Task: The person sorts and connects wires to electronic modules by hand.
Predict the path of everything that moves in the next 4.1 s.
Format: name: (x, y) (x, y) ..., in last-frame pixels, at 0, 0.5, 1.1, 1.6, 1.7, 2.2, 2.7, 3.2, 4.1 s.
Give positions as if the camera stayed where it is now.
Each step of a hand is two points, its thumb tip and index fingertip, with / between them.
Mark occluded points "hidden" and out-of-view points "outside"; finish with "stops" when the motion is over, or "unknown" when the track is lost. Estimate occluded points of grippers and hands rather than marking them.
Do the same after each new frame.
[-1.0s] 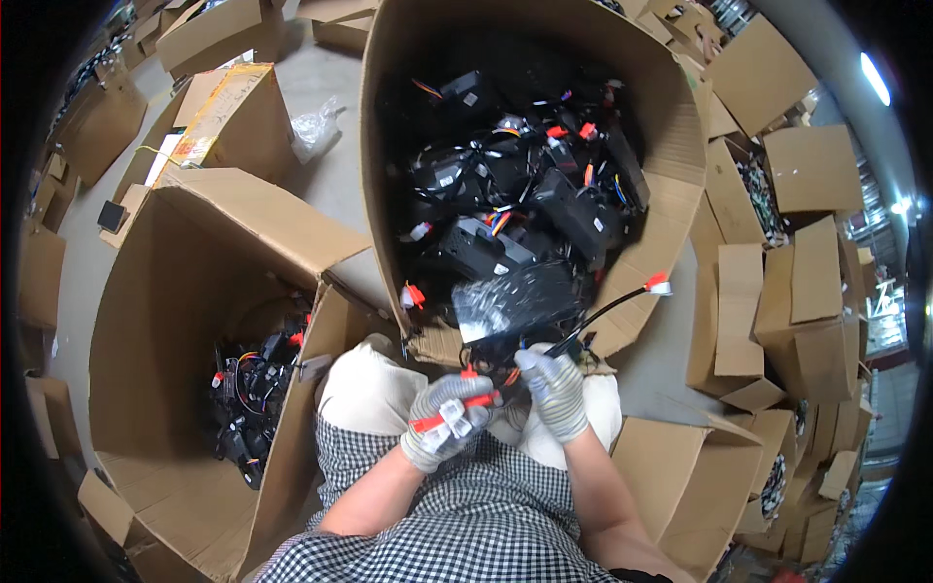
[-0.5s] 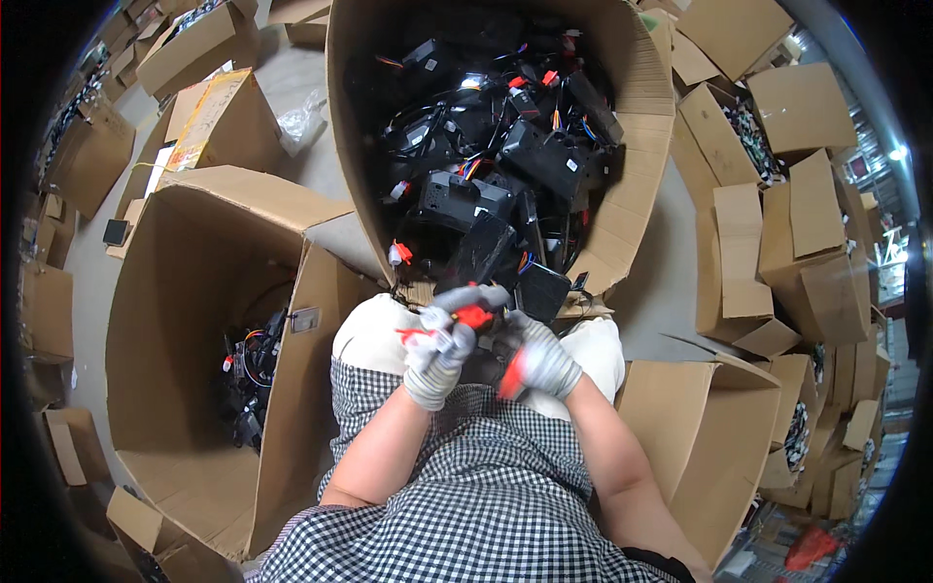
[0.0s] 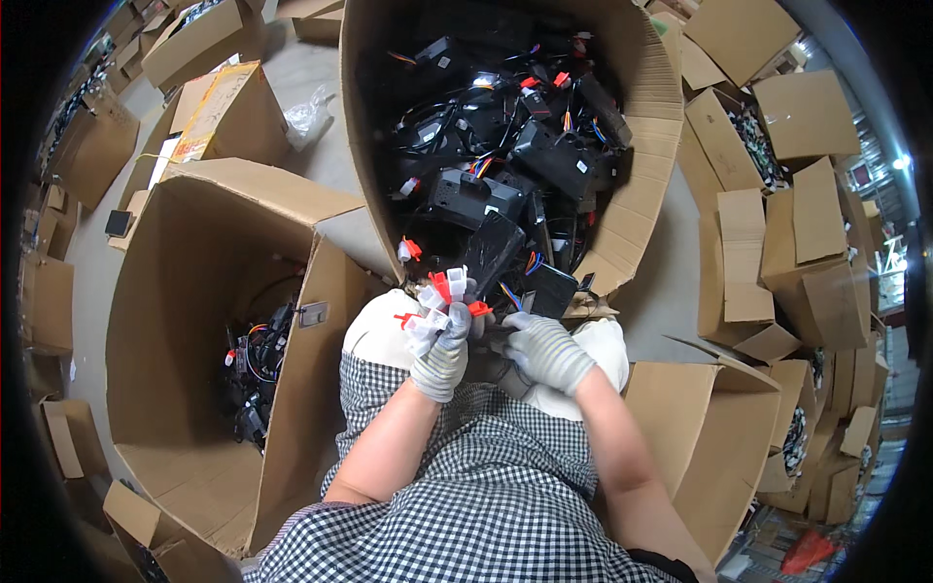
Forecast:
bunch of red and white wire connectors: (439, 308) (483, 330) (514, 337) (506, 323) (509, 326) (520, 334) (525, 333) (511, 328) (527, 347)
white test plug with cable: hidden (536, 322) (549, 348) (545, 334) (546, 338) (551, 350) (547, 347) (543, 344) (558, 363)
left hand: (465, 312)/(473, 284) (503, 349)/(506, 332) (525, 352)/(529, 346) (517, 347)/(524, 337) (519, 347)/(528, 338) (529, 359)/(529, 350) (535, 359)/(539, 338) (520, 353)/(524, 343) (539, 374)/(542, 356)
right hand: (510, 347)/(515, 338) (570, 329)/(553, 308) (577, 345)/(563, 331) (560, 340)/(546, 318) (562, 343)/(545, 323) (563, 355)/(555, 338) (576, 367)/(572, 353) (572, 352)/(565, 335) (564, 369)/(558, 356)

